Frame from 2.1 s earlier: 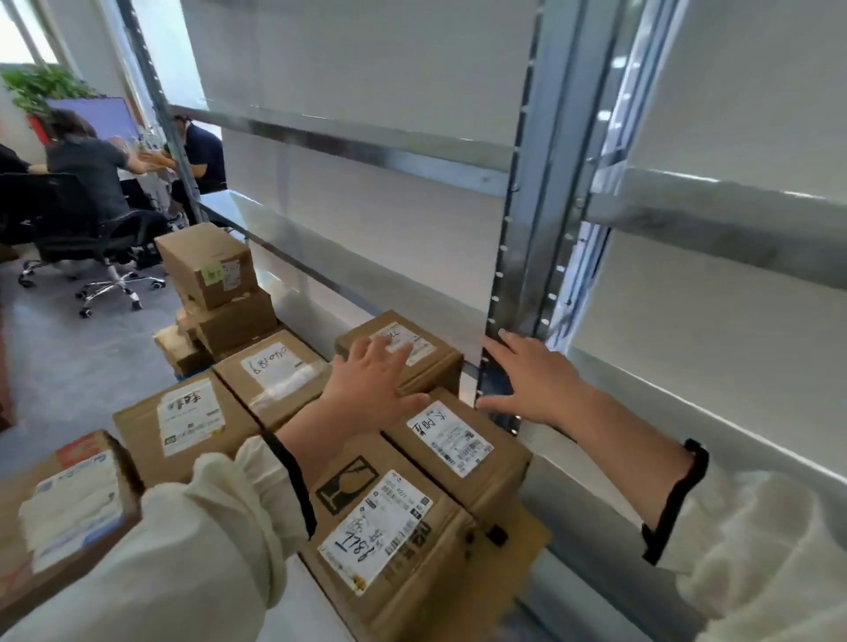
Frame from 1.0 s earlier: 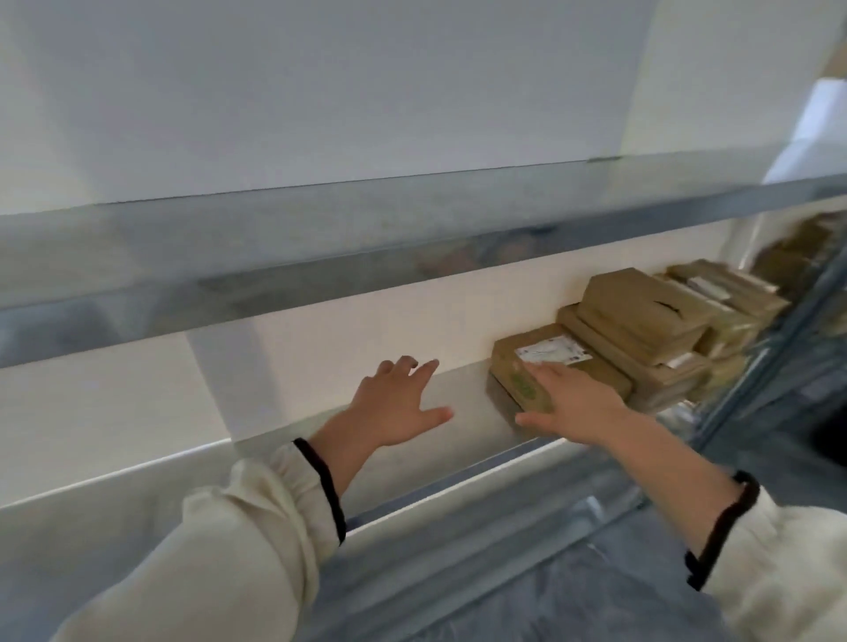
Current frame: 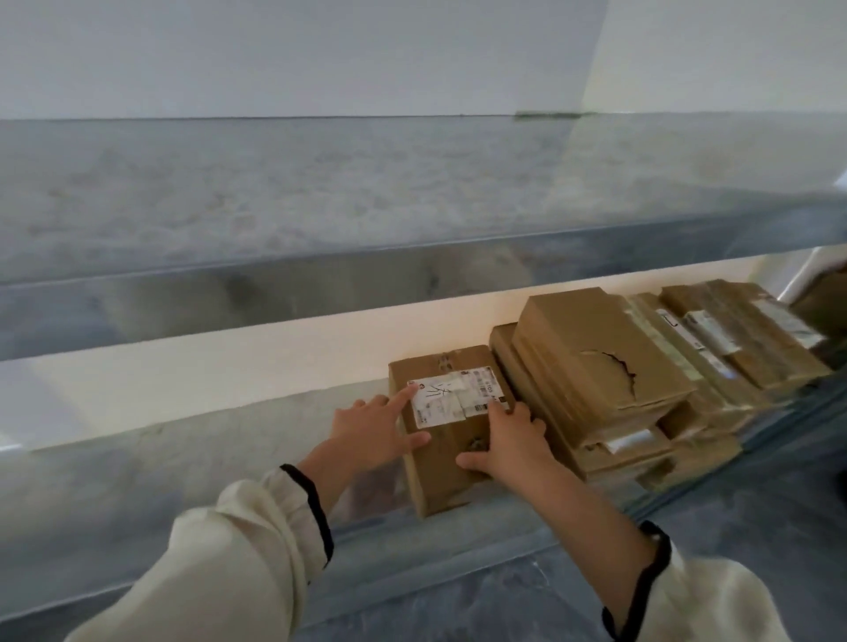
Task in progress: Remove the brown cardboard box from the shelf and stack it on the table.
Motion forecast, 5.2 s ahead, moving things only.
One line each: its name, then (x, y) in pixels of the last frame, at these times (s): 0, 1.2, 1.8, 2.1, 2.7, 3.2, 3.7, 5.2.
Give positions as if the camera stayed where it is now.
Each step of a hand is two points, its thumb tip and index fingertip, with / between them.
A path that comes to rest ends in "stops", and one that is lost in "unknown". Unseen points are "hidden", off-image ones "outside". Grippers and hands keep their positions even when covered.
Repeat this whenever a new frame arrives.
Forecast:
wide taped cardboard box with white label: (453, 424) (170, 530) hidden hidden hidden hidden hidden hidden
left hand: (432, 432)/(412, 380) (151, 565)/(31, 495) unknown
right hand: (456, 454)/(490, 398) (142, 606)/(195, 429) unknown

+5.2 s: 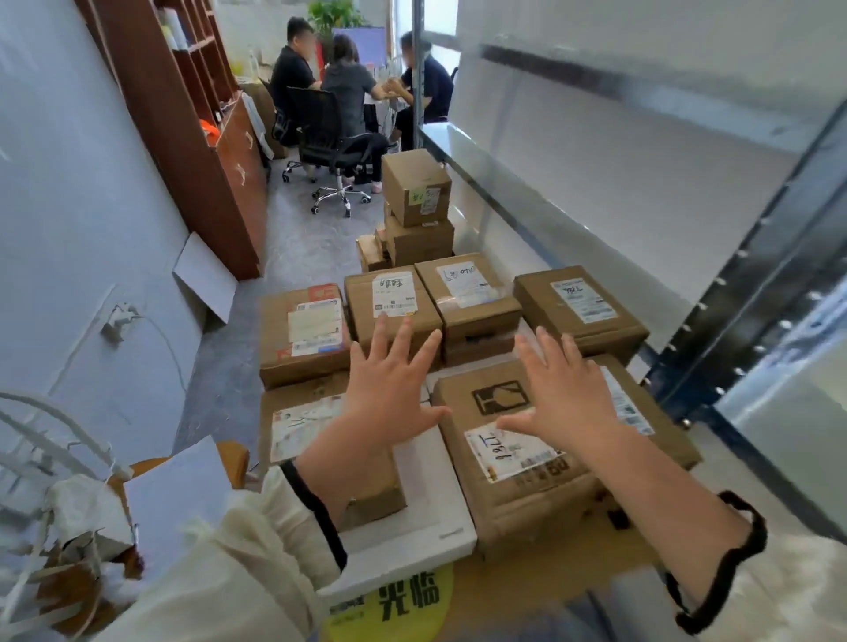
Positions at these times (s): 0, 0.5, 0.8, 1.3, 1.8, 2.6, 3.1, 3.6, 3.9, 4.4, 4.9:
small torn cardboard box marked 7786: hidden hidden hidden hidden hidden hidden hidden hidden outside (724, 548) (555, 465)
left hand: (454, 400)/(439, 321) outside outside unknown
right hand: (490, 414)/(519, 322) outside unknown

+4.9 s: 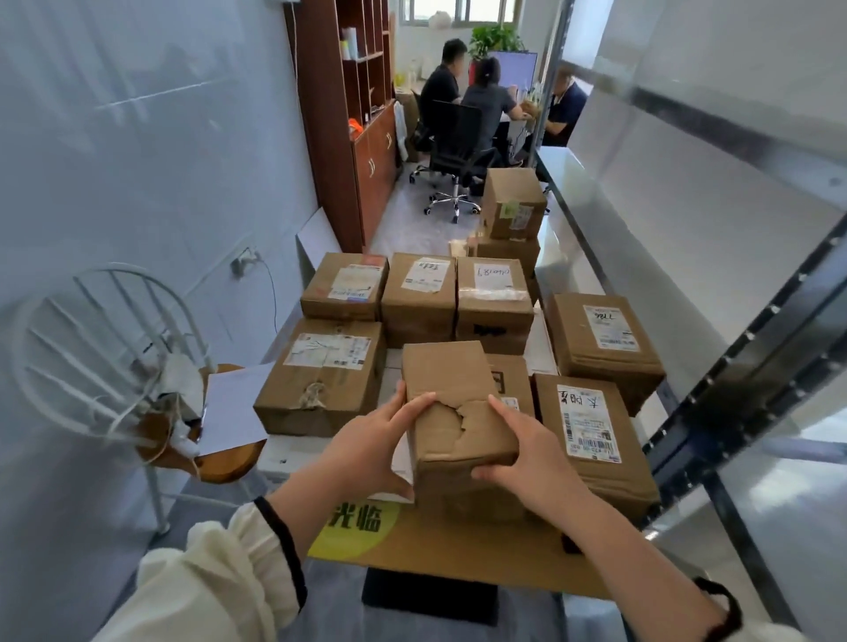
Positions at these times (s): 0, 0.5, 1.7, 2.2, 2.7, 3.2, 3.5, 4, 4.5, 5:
small torn cardboard box marked 7786: (457, 414) (454, 359) (478, 339) (475, 346) (478, 352) (471, 350) (447, 334) (406, 321) (398, 321) (405, 322)
left hand: (420, 494)/(437, 384) (427, 429)/(439, 334) (466, 314)/(458, 312) (453, 400)/(446, 312) (426, 328)/(428, 322) (435, 345)/(421, 368) (425, 323)/(421, 339) (388, 303)/(389, 311) (378, 305)/(380, 311) (384, 312)/(386, 320)
right hand: (469, 470)/(488, 388) (465, 399)/(494, 332) (496, 306)/(497, 319) (491, 324)/(500, 306) (521, 363)/(528, 363) (500, 337)/(503, 349) (464, 326)/(465, 335) (428, 324)/(435, 331) (419, 327)/(427, 332) (427, 327)/(436, 330)

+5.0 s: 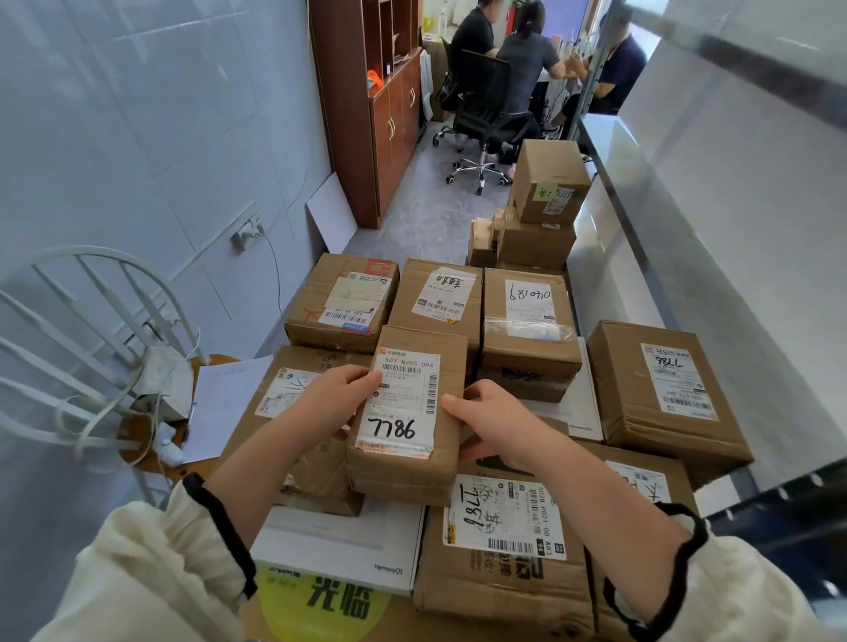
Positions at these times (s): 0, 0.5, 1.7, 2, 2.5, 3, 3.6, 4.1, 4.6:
left hand: (382, 368)/(385, 376) (372, 379)/(372, 382) (375, 386)/(367, 375) (392, 387)/(387, 341) (516, 477)/(513, 395) outside unknown
right hand: (439, 397)/(451, 395) (423, 407)/(435, 401) (431, 413)/(444, 406) (445, 413)/(468, 374) (539, 498)/(574, 435) outside unknown

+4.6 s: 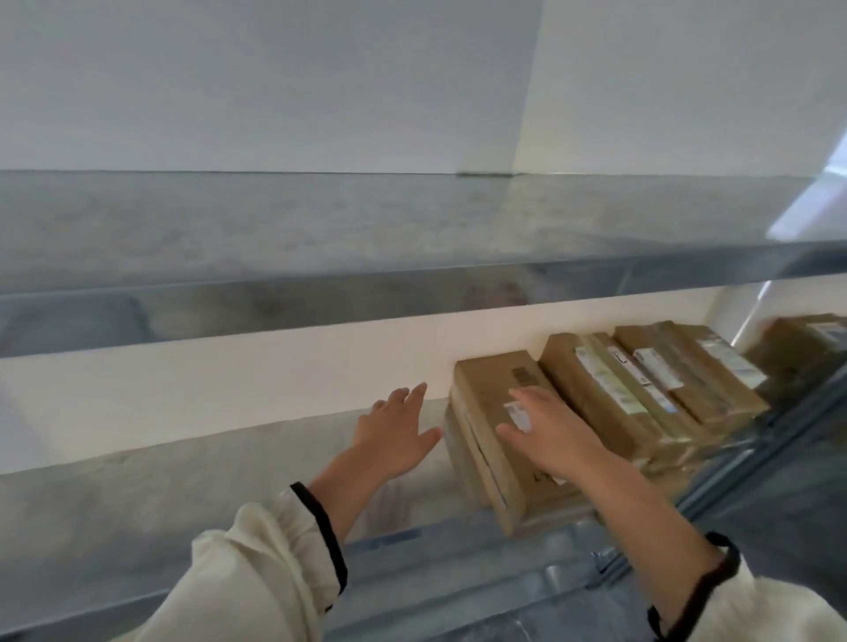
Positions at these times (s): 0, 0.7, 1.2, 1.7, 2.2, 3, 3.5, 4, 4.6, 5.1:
long cardboard box with barcode marked 67: (519, 434) (525, 430) (472, 448) outside hidden hidden hidden hidden hidden hidden
left hand: (442, 424)/(423, 378) (506, 403)/(475, 393) (465, 431)/(442, 428) outside unknown
right hand: (496, 421)/(508, 383) (527, 401)/(535, 385) (501, 413)/(496, 423) (157, 631)/(122, 619) unknown

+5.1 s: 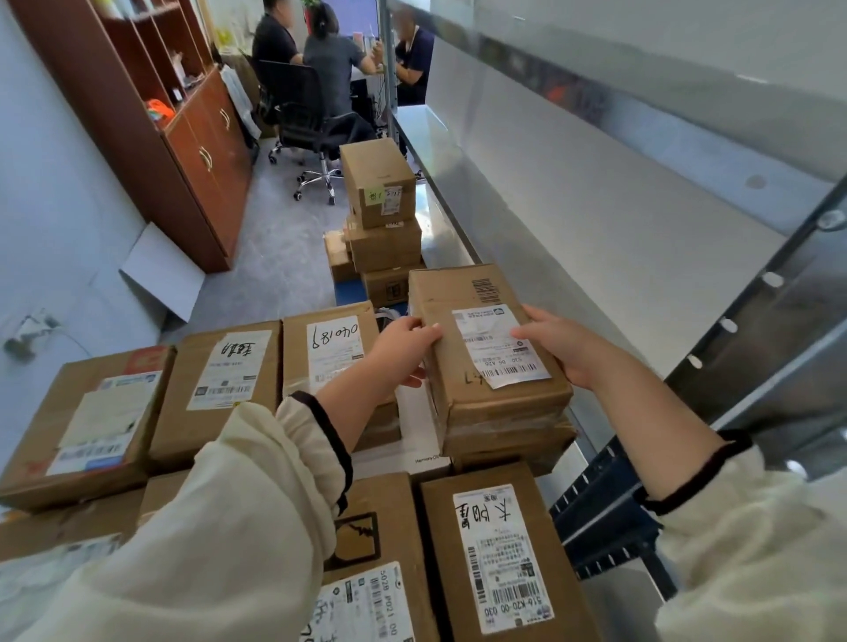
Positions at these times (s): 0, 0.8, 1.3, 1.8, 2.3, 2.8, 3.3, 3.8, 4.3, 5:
left hand: (441, 324)/(430, 319) (446, 330)/(430, 330) (475, 359)/(471, 294) outside unknown
right hand: (509, 338)/(515, 306) (509, 340)/(522, 308) (505, 363)/(522, 301) outside unknown

